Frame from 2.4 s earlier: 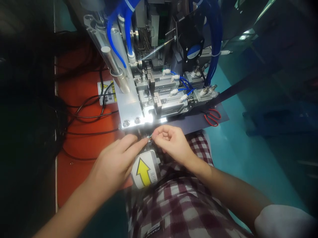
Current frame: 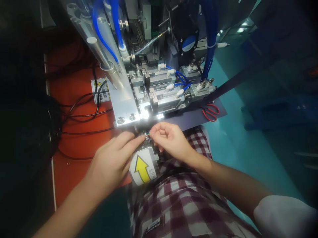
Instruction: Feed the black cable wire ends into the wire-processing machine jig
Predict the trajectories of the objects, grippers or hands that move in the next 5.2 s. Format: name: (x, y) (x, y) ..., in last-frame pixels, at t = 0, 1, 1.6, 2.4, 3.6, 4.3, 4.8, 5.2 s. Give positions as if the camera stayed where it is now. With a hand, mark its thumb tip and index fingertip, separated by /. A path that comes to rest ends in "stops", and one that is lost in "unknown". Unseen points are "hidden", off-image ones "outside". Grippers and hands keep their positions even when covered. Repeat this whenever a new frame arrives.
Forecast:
left hand: (134, 146)/(142, 138) (133, 147)/(143, 138) (134, 146)/(143, 138) (127, 152)/(143, 137) (129, 149)/(142, 137) (133, 146)/(142, 139) stops

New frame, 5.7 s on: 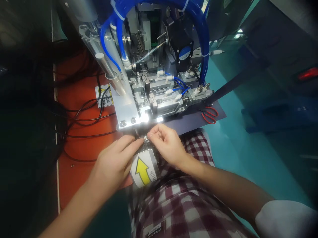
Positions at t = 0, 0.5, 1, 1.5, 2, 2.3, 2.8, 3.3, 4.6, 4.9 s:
black cable with stripped wire ends: (145, 139) (145, 139) (147, 139) (143, 139) (144, 139) (142, 139) (142, 140) (142, 139) (142, 139) (118, 150)
left hand: (134, 148)/(142, 142) (133, 149)/(143, 140) (131, 148)/(141, 140) (128, 149)/(139, 142) (129, 149)/(139, 142) (130, 148)/(140, 144) (129, 148)/(138, 143) (128, 148)/(140, 144) (128, 149)/(139, 143) (104, 159)/(105, 158)
right hand: (148, 134)/(152, 140) (148, 135)/(151, 140) (151, 131)/(151, 140) (150, 134)/(154, 141) (149, 131)/(154, 143) (149, 133)/(153, 142) (154, 127)/(152, 141) (155, 131)/(154, 141) (150, 133)/(154, 142) (150, 133)/(155, 142)

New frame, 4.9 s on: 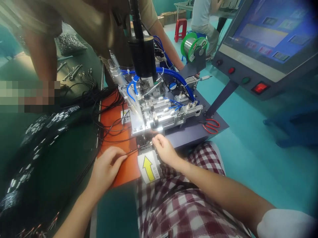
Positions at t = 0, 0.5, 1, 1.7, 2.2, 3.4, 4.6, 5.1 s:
black cable with stripped wire ends: (132, 152) (132, 151) (132, 149) (137, 148) (136, 148) (119, 142) stops
left hand: (124, 155)/(124, 156) (130, 159)/(128, 152) (119, 160)/(128, 155) (134, 159)/(131, 150) (134, 159)/(131, 150) (120, 154)/(123, 143) (95, 169)/(101, 167) (76, 180)/(82, 183)
right hand: (153, 139)/(157, 146) (153, 140)/(158, 147) (152, 140)/(157, 146) (149, 146)/(158, 149) (149, 145)/(157, 149) (182, 159)/(185, 168) unknown

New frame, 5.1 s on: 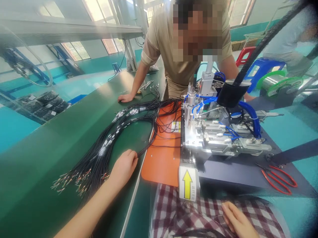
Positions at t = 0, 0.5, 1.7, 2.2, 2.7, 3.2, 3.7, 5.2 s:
black cable with stripped wire ends: (141, 152) (143, 152) (174, 163) (169, 163) (162, 161) (172, 149) (170, 148) (174, 146)
left hand: (135, 158)/(136, 162) (142, 157)/(139, 153) (167, 157)/(169, 159) (164, 155)/(165, 157) (160, 139)/(161, 140) (138, 131)/(136, 127) (130, 125)/(126, 122) (199, 165)/(201, 169)
right hand: (219, 203)/(227, 219) (220, 202)/(226, 218) (185, 187)/(180, 168) (185, 172)/(177, 172) (166, 190)/(168, 192) (192, 182)/(190, 190) (188, 182)/(180, 185) (206, 168)/(205, 165)

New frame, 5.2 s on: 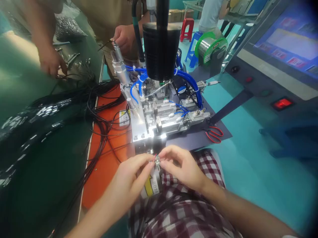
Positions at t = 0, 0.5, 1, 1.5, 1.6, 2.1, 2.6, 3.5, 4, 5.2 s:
black cable with stripped wire ends: (115, 154) (115, 154) (111, 156) (113, 152) (114, 152) (113, 155) (110, 160) (114, 154) (110, 162) (115, 151)
left hand: (153, 164)/(157, 165) (154, 163)/(156, 165) (149, 163)/(151, 164) (150, 161)/(151, 158) (150, 161)/(151, 154) (147, 160)/(145, 153) (147, 162)/(144, 152) (149, 163)/(147, 165) (143, 165)/(143, 167) (147, 160)/(144, 161)
right hand: (160, 164)/(160, 159) (155, 156)/(157, 158) (155, 155)/(152, 154) (153, 157)/(154, 161) (153, 157)/(154, 161) (157, 154)/(154, 152) (154, 155)/(150, 155) (155, 153)/(156, 155) (146, 164)/(148, 163) (140, 166)/(150, 167)

